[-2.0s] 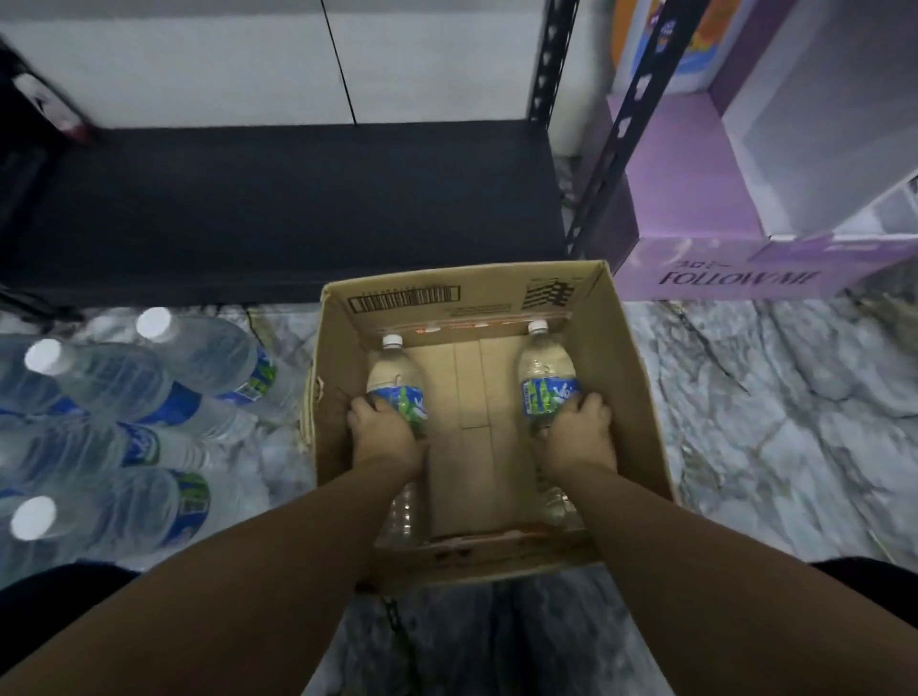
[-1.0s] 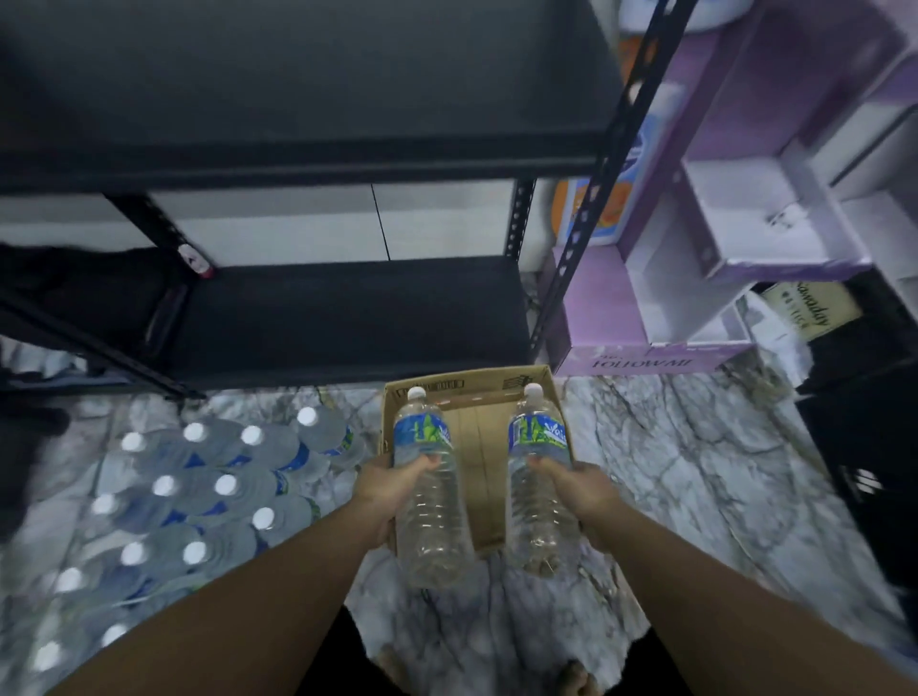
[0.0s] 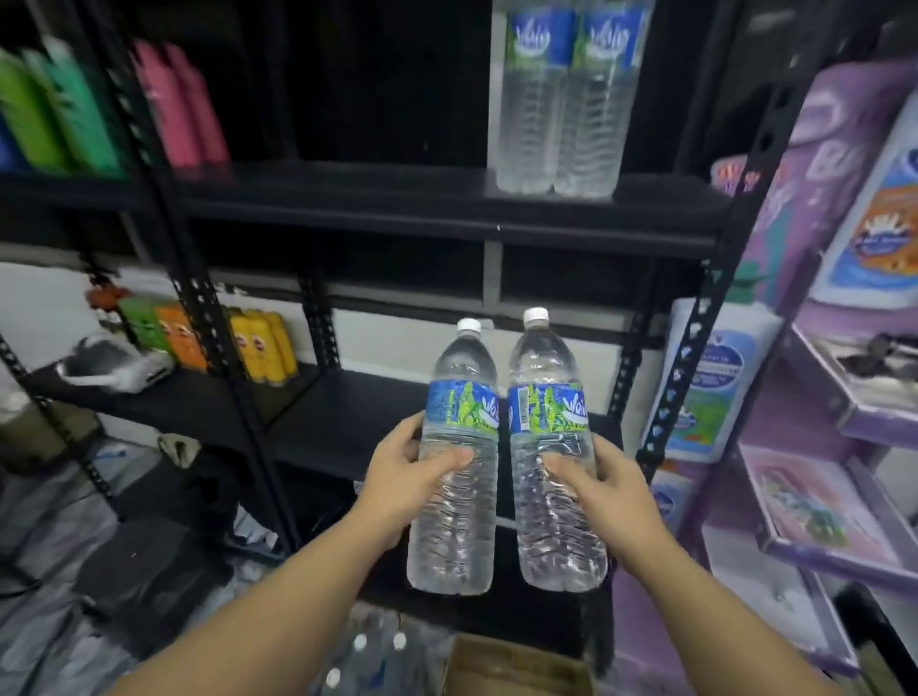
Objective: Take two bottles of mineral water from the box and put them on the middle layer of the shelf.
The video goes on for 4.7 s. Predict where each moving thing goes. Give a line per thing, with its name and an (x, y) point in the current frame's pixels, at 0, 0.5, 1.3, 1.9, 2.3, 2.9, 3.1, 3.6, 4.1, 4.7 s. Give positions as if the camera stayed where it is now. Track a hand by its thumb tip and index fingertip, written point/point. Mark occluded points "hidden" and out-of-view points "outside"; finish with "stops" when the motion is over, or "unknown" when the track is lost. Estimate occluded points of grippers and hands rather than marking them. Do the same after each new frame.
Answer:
clear water bottle with blue-green label: (458, 462) (328, 203) (242, 56) (234, 59) (240, 66) (237, 67) (233, 66) (235, 68) (277, 75) (292, 71)
clear water bottle with blue-green label: (552, 453) (426, 205) (304, 54) (304, 71) (301, 70) (300, 71) (295, 70) (292, 72) (324, 77) (343, 78)
left hand: (471, 459)/(452, 420) (365, 220)/(348, 187) (281, 82)/(245, 37) (287, 103)/(241, 50) (278, 129)/(257, 97) (288, 141)/(263, 111) (284, 140)/(263, 113) (284, 141)/(259, 114) (316, 140)/(299, 121) (328, 141)/(314, 124)
right hand: (546, 457)/(546, 439) (442, 226)/(442, 209) (309, 83)/(321, 64) (301, 104)/(336, 77) (315, 130)/(334, 82) (312, 140)/(339, 107) (299, 141)/(340, 109) (301, 148)/(338, 115) (327, 142)/(363, 115) (348, 145)/(376, 115)

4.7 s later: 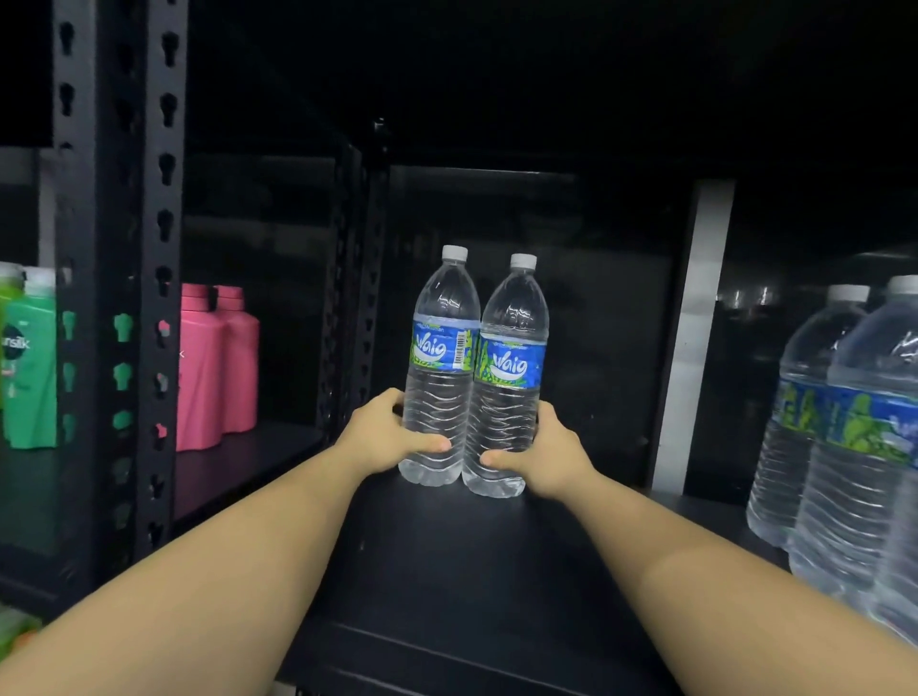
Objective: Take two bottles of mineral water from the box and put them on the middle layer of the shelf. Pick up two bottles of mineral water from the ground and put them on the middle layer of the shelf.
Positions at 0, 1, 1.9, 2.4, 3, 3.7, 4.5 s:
clear water bottle with blue-green label: (508, 379) (507, 380) (524, 349) stops
left hand: (450, 450)/(421, 411) (447, 479)/(410, 435) outside unknown
right hand: (483, 461)/(519, 411) (504, 489)/(529, 452) outside unknown

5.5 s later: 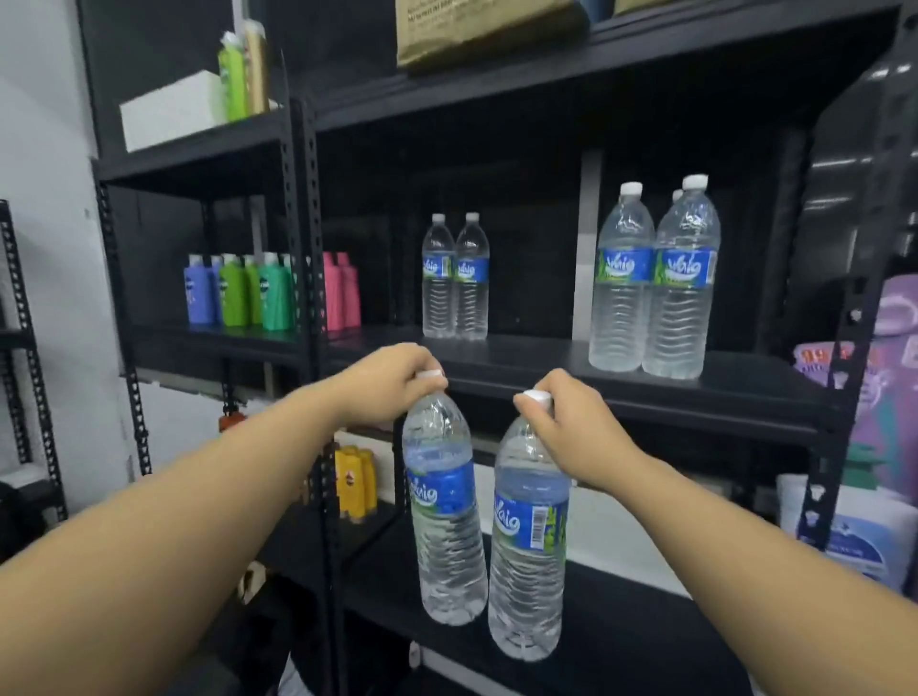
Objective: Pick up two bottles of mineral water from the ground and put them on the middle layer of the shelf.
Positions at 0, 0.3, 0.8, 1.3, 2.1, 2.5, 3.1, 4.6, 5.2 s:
clear water bottle with blue-green label: (443, 499) (416, 361) (408, 264) (422, 282) (425, 285) (421, 284) (410, 285) (419, 281) (418, 281)
clear water bottle with blue-green label: (529, 525) (480, 381) (459, 266) (467, 283) (469, 285) (465, 286) (450, 286) (457, 283) (458, 283)
left hand: (445, 378)/(438, 383) (425, 252)/(420, 258) (415, 171)/(412, 181) (433, 202)/(436, 201) (431, 327)/(426, 297) (433, 324)/(422, 299) (420, 322)/(407, 306) stops
right hand: (518, 394)/(536, 405) (474, 260)/(497, 280) (459, 159)/(474, 179) (463, 198)/(476, 207) (442, 330)/(479, 308) (446, 333)/(475, 315) (433, 332)/(464, 313) (446, 334)/(465, 314) (446, 338)/(469, 324)

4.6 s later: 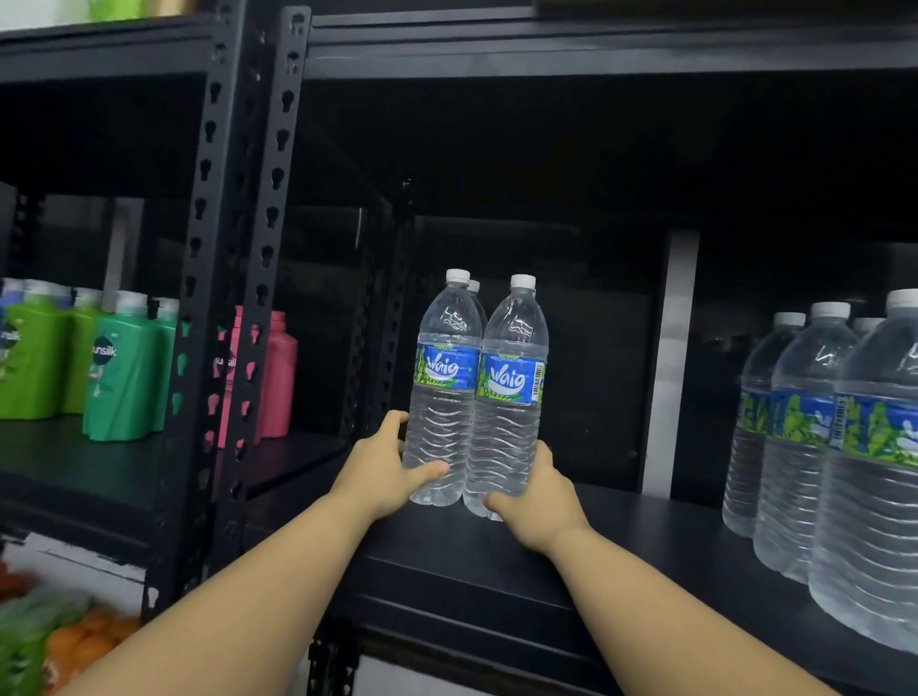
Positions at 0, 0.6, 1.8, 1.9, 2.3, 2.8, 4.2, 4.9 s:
clear water bottle with blue-green label: (509, 399) (509, 398) (523, 367) stops
right hand: (487, 495)/(516, 453) (485, 501)/(521, 472) unknown

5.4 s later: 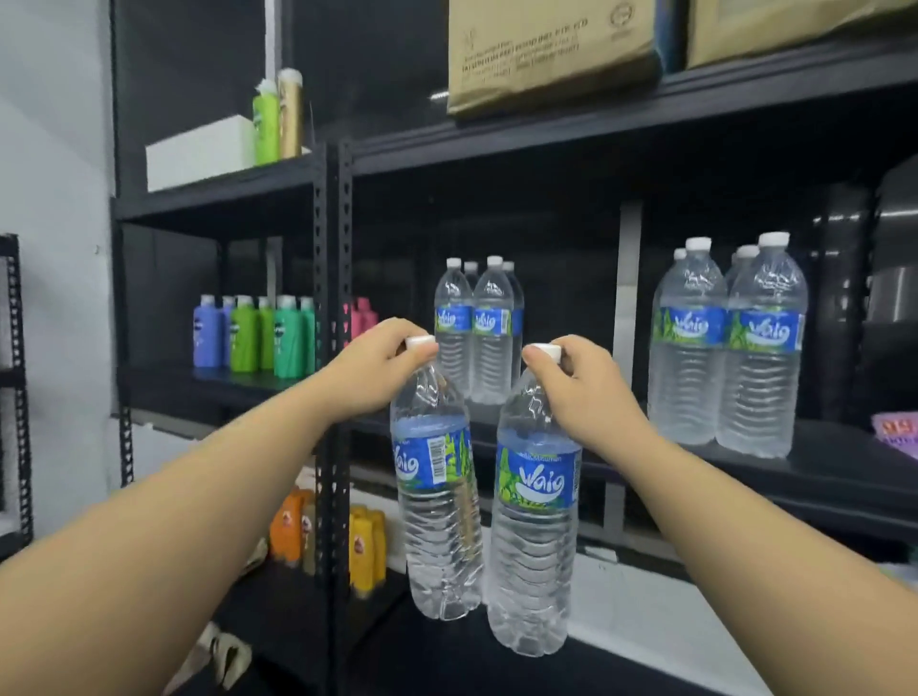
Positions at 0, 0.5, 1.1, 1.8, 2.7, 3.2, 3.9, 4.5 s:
clear water bottle with blue-green label: (436, 485) (438, 333) (451, 339) (455, 338) (434, 333) (423, 333) stops
clear water bottle with blue-green label: (534, 502) (496, 333) (496, 335) (499, 336) (474, 335) (455, 333) stops
left hand: (436, 341)/(428, 356) (447, 223)/(447, 234) (463, 244)/(467, 258) (461, 391)/(458, 360) (446, 385)/(436, 360) (436, 380)/(419, 358) stops
right hand: (529, 347)/(543, 375) (494, 219)/(508, 241) (493, 256)/(498, 259) (479, 374)/(516, 351) (461, 390)/(498, 368) (440, 384)/(475, 360) (451, 391)/(483, 365) (453, 390)/(479, 368)

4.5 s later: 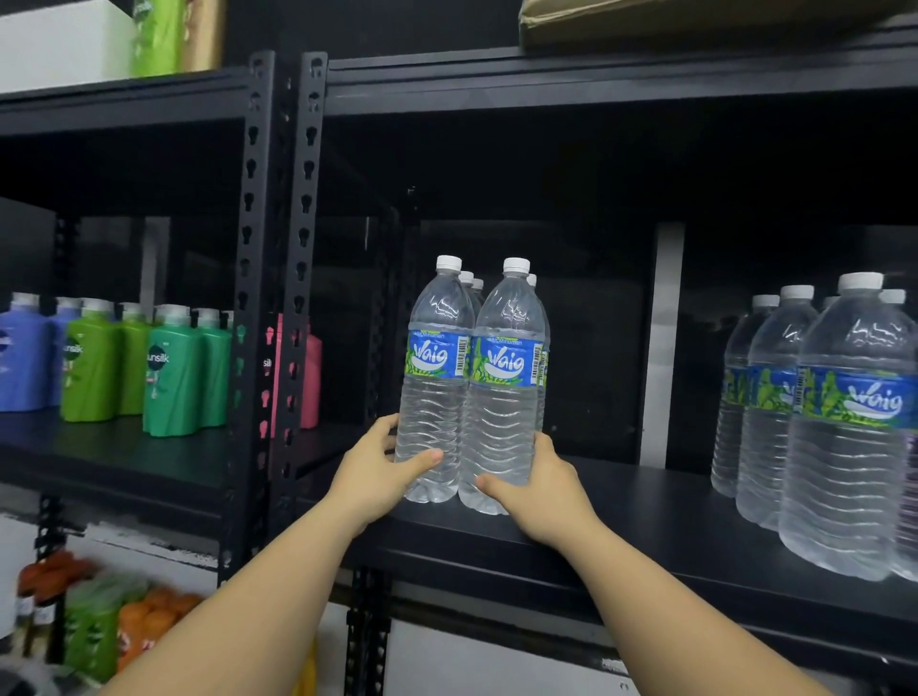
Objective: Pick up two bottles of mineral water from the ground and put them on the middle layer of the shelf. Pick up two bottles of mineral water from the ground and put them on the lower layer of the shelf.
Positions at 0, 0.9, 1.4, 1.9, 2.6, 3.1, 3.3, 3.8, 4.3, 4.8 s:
clear water bottle with blue-green label: (436, 382) (464, 396) stops
clear water bottle with blue-green label: (503, 389) (542, 403) stops
left hand: (441, 455)/(417, 419) outside/(494, 687) outside unknown
right hand: (481, 480)/(512, 440) outside outside unknown

